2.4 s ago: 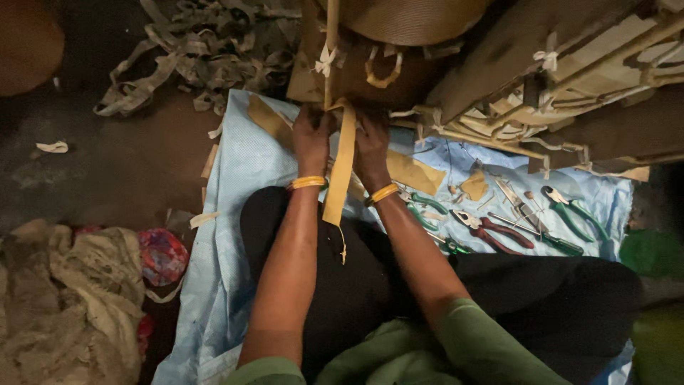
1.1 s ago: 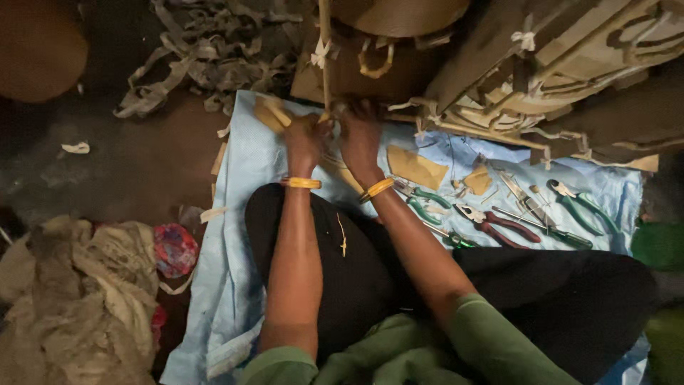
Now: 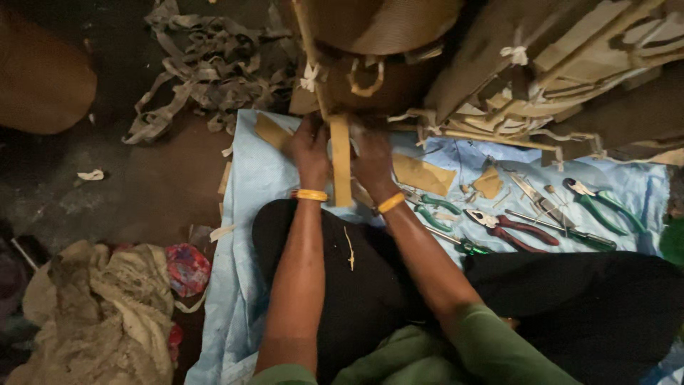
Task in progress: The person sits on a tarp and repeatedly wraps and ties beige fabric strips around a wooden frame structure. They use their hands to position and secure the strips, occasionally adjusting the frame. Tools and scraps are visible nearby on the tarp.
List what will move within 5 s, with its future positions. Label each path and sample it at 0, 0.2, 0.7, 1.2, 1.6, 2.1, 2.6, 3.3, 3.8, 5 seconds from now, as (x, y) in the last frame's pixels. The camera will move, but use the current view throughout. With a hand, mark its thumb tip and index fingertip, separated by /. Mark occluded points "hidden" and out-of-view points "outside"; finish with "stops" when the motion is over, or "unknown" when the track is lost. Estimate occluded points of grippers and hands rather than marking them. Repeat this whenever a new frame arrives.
beige fabric strip: (340, 158) (337, 163) (363, 149) (336, 99) (338, 138) (343, 158) (370, 134) (337, 101) (336, 122) (382, 112)
left hand: (324, 125)/(325, 111) (326, 123)/(322, 111) (330, 131)/(325, 114) (331, 133)/(322, 122) (338, 156)/(330, 152) (327, 123)/(330, 128) (333, 125)/(332, 115) (324, 121)/(324, 103) (333, 138)/(325, 137) (351, 114)/(338, 105)
right hand: (346, 140)/(350, 123) (345, 157)/(351, 148) (337, 144)/(339, 141) (341, 136)/(336, 122) (350, 133)/(348, 123) (351, 139)/(349, 121) (353, 138)/(354, 133) (337, 128)/(337, 115) (349, 138)/(351, 122) (354, 136)/(356, 118)

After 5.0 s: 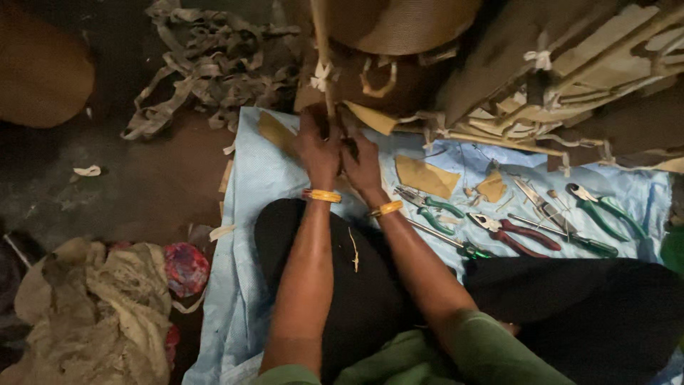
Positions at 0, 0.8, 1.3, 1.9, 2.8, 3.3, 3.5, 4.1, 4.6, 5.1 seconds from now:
beige fabric strip: (368, 115) (326, 128) (368, 128) (376, 115) (353, 126) (351, 143) (349, 138) (341, 125) (334, 114) (347, 123)
left hand: (335, 120)/(321, 111) (324, 139)/(312, 135) (347, 129)/(344, 121) (352, 121)/(340, 111) (356, 135)/(348, 132) (325, 139)/(318, 126) (312, 141)/(308, 129) (311, 135)/(301, 115) (320, 114)/(316, 102) (329, 122)/(327, 108)
right hand: (341, 141)/(342, 122) (340, 133)/(337, 120) (352, 128)/(340, 126) (365, 148)/(363, 142) (355, 149)/(363, 124) (359, 152)/(357, 142) (376, 168)/(379, 160) outside outside (368, 163)/(373, 132)

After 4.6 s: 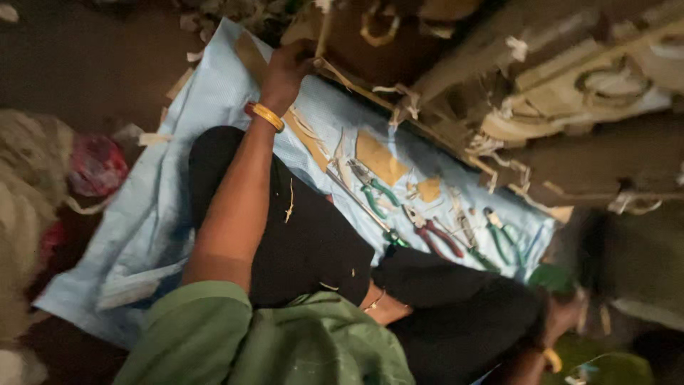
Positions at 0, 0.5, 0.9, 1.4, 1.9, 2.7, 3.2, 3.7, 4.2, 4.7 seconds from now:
beige fabric strip: (331, 71) (341, 85) (339, 88) (338, 92) (341, 85) (324, 83) (334, 82) (333, 85) (321, 82) (323, 86)
left hand: (319, 62)/(319, 48) (325, 74)/(330, 60) (327, 77)/(328, 62) (329, 84)/(330, 68) (329, 82)/(323, 59) (320, 91)/(319, 73) (318, 103)/(326, 77) (325, 87)/(323, 71) (319, 81)/(311, 57) (318, 85)/(316, 65)
right hand: (549, 279)/(574, 275) (349, 131)/(372, 102) (345, 96)/(357, 72) (353, 103)/(356, 94) (331, 131)/(329, 103) (337, 103)/(344, 82) (336, 90)/(344, 77) (345, 91)/(351, 77) (321, 124)/(340, 85) (327, 113)/(345, 77)

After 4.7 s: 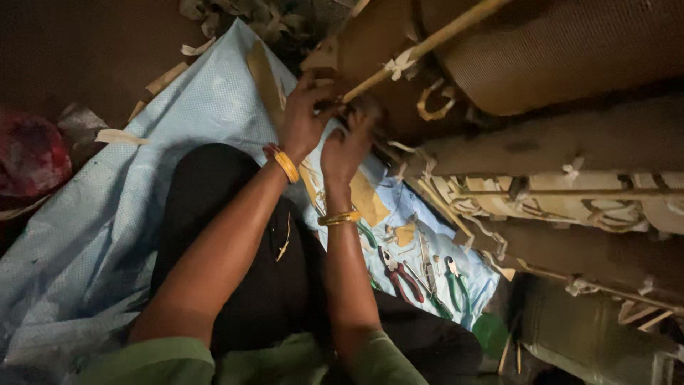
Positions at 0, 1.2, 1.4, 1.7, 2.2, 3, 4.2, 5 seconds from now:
beige fabric strip: (274, 105) (274, 105) (274, 105) (291, 110) (425, 251) (468, 378) (442, 328) (417, 268)
left hand: (339, 107)/(343, 86) (346, 173)/(354, 167) (339, 182)/(345, 168) (329, 171)/(343, 159) (390, 246)/(394, 231) (466, 332)/(467, 334) (435, 303)/(447, 296) (400, 298)/(409, 289)
right hand: (339, 133)/(366, 99) (332, 208)/(343, 188) (341, 212)/(357, 192) (323, 195)/(327, 185) (478, 294)/(498, 282) outside outside (503, 347)/(522, 338)

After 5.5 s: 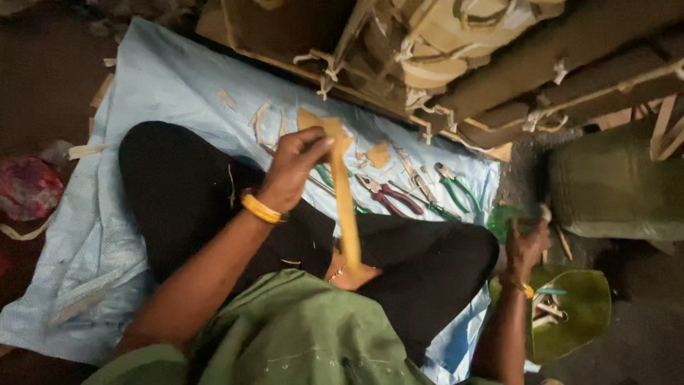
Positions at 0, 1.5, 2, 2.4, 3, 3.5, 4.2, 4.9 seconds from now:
beige fabric strip: (344, 203) (326, 149) (323, 146) (339, 135) (356, 134) (354, 136) (371, 99) (425, 44)
left hand: (333, 143)/(338, 145) (355, 65)/(350, 69) (356, 51)/(363, 41) (365, 66)/(356, 47) (342, 82)/(358, 71) (356, 74)/(352, 64) (352, 93)/(357, 77) (348, 65)/(345, 72)
right hand: (508, 214)/(539, 197) (361, 87)/(356, 84) (359, 85)/(351, 77) (348, 107)/(347, 93) (358, 104)/(347, 105) (356, 104)/(347, 108) (364, 82)/(357, 98) (355, 96)/(353, 72)

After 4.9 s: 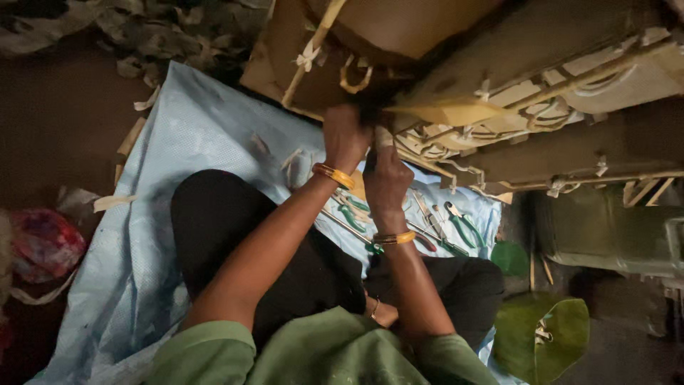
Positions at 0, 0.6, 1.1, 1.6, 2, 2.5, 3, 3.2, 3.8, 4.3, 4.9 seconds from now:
beige fabric strip: (444, 111) (400, 85) (399, 85) (358, 142) (353, 175) (356, 157) (409, 96) (416, 94) (385, 109) (400, 100) (362, 151)
left hand: (370, 118)/(365, 122) (344, 126)/(348, 124) (358, 137)/(354, 136) (354, 161)/(348, 161) (357, 158)/(362, 173) (340, 135)/(355, 135) (361, 123)/(365, 126) (370, 119)/(371, 122) (355, 124)/(364, 123) (354, 135)/(353, 138) (359, 160)/(350, 162)
right hand: (376, 147)/(379, 128) (357, 133)/(357, 126) (361, 133)/(365, 116) (374, 158)/(372, 127) (379, 141)/(380, 124) (382, 132)/(384, 117) (378, 130)/(395, 123) (385, 143)/(392, 131) (364, 128)/(366, 120) (359, 138)/(358, 130) (368, 134)/(366, 127)

